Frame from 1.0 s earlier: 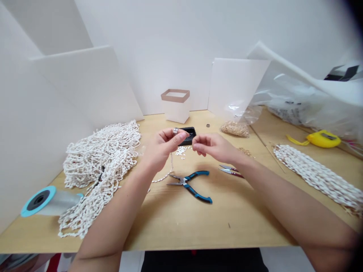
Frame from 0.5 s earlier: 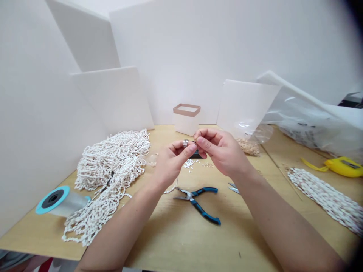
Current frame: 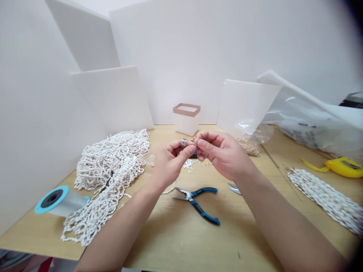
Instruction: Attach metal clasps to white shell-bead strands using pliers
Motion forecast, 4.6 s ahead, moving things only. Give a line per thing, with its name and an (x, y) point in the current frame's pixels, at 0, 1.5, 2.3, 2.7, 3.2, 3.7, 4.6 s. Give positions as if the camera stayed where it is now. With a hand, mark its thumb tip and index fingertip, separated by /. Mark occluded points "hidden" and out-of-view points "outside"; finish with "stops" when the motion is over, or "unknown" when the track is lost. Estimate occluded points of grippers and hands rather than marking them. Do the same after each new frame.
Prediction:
white shell-bead strand: (175, 184) (173, 186) (172, 187) (172, 187) (173, 185) (172, 188) (183, 179)
left hand: (200, 147)/(201, 151) (200, 148)/(198, 153) (197, 147)/(194, 151) (196, 146)/(193, 153) (195, 146)/(193, 151) (197, 148)/(196, 153) (200, 151)/(195, 155)
right hand: (198, 140)/(197, 145) (199, 143)/(198, 148) (198, 146)/(197, 148) (197, 146)/(196, 148) (198, 146)/(197, 148) (200, 146)/(201, 154) (203, 144)/(201, 147)

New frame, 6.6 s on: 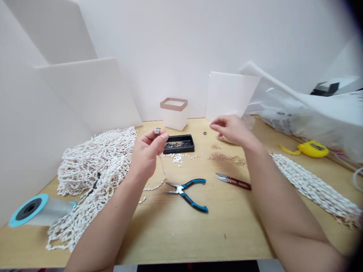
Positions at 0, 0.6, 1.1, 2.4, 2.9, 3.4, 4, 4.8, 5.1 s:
white shell-bead strand: (164, 175) (148, 172) (148, 167) (158, 171) (157, 171) (159, 168) stops
left hand: (169, 136)/(166, 136) (141, 125)/(137, 128) (146, 126)/(145, 129) (171, 136)/(169, 140) (168, 133)/(165, 135) (167, 133)/(165, 135) (167, 135)/(167, 138) stops
right hand: (211, 127)/(211, 129) (170, 145)/(170, 142) (168, 147)/(169, 144) (166, 141)/(169, 144) (164, 138)/(166, 139) (164, 136)/(168, 138) (168, 132)/(171, 133) (171, 139)/(166, 140) (172, 140)/(167, 139)

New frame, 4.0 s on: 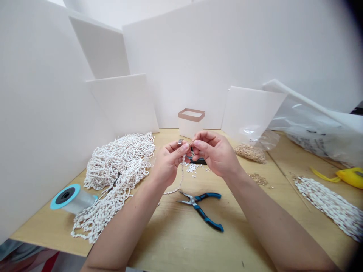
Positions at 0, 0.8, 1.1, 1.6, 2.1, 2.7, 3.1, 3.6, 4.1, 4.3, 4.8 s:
blue-handled needle-nose pliers: (196, 202) (196, 202) (196, 202) (196, 202) (196, 202) (196, 202) (196, 202) (196, 202) (196, 202) (201, 206) (244, 172)
white shell-bead strand: (183, 178) (182, 176) (182, 176) (187, 178) (187, 180) (180, 186) (177, 190) (177, 186) (178, 184) (176, 185) (176, 189)
left hand: (191, 145)/(190, 148) (191, 144)/(189, 148) (191, 144)/(189, 147) (196, 148)/(196, 150) (202, 151)/(198, 156) (201, 151)/(198, 154) (199, 153)/(197, 156) (194, 148)/(191, 152) (194, 151)/(191, 152) (193, 152)/(190, 154) (196, 160)/(192, 162)
right hand: (194, 142)/(195, 143) (194, 149)/(191, 150) (195, 150)/(193, 149) (199, 147)/(194, 147) (202, 149)/(201, 152) (200, 149)/(204, 155) (199, 151)/(207, 156) (199, 145)/(198, 149) (204, 228)/(198, 199) (213, 215)/(205, 208) (246, 193)/(246, 164)

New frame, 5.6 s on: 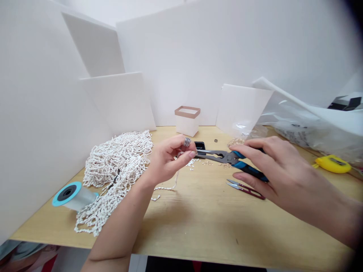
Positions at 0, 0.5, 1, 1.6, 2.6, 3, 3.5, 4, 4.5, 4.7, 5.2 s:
right hand: (237, 170)/(233, 149) (238, 171)/(232, 150) (237, 170)/(231, 151) (236, 172)/(231, 153) (237, 173)/(231, 154) (237, 173)/(232, 156) (238, 173)/(236, 159) stops

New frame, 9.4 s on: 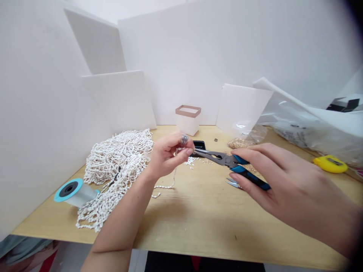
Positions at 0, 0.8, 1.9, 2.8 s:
blue-handled needle-nose pliers: (233, 162) (212, 183) (208, 193) (208, 193)
white shell-bead strand: (174, 178) (181, 175) (185, 177) (190, 182)
left hand: (193, 152)/(189, 153) (198, 144)/(193, 147) (194, 148)/(196, 150) (201, 150)/(200, 156)
right hand: (236, 175)/(233, 155) (214, 187)/(211, 183) (201, 148)/(200, 150) (207, 150)/(208, 151)

